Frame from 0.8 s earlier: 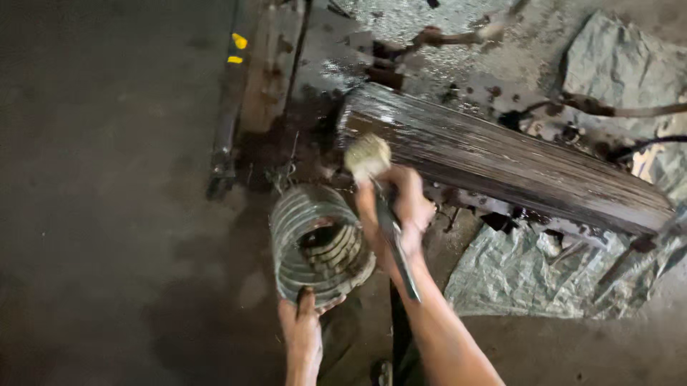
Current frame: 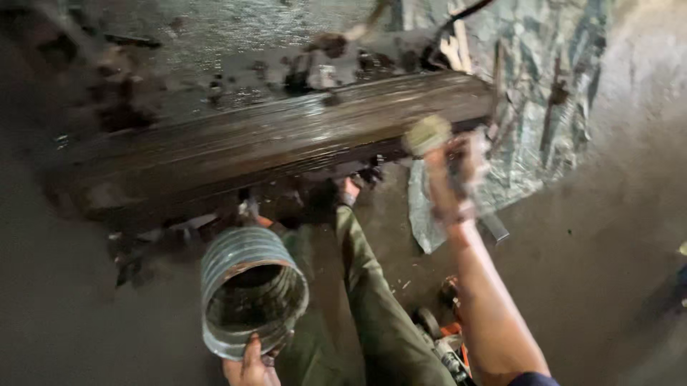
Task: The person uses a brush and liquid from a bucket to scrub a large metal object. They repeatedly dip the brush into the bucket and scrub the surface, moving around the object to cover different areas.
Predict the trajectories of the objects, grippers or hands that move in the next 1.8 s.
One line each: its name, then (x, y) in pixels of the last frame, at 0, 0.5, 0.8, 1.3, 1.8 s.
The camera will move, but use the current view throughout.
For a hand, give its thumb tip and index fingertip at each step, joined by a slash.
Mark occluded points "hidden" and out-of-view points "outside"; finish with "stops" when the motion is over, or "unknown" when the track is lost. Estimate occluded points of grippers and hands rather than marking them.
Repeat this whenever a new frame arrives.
ribbed clear plastic bucket: (253, 294) (257, 293) (267, 287) (274, 287) (244, 304)
long-handled brush with pale bristles: (451, 175) (482, 175) (304, 214) (450, 142) (188, 150)
left hand: (256, 336)/(238, 316) (266, 333)/(242, 309) (272, 331)/(252, 305) (278, 333)/(262, 319) (249, 344)/(238, 326)
right hand: (428, 144)/(441, 142) (455, 141)/(465, 136) (299, 192)/(299, 176) (427, 112)/(444, 100) (145, 164)/(152, 146)

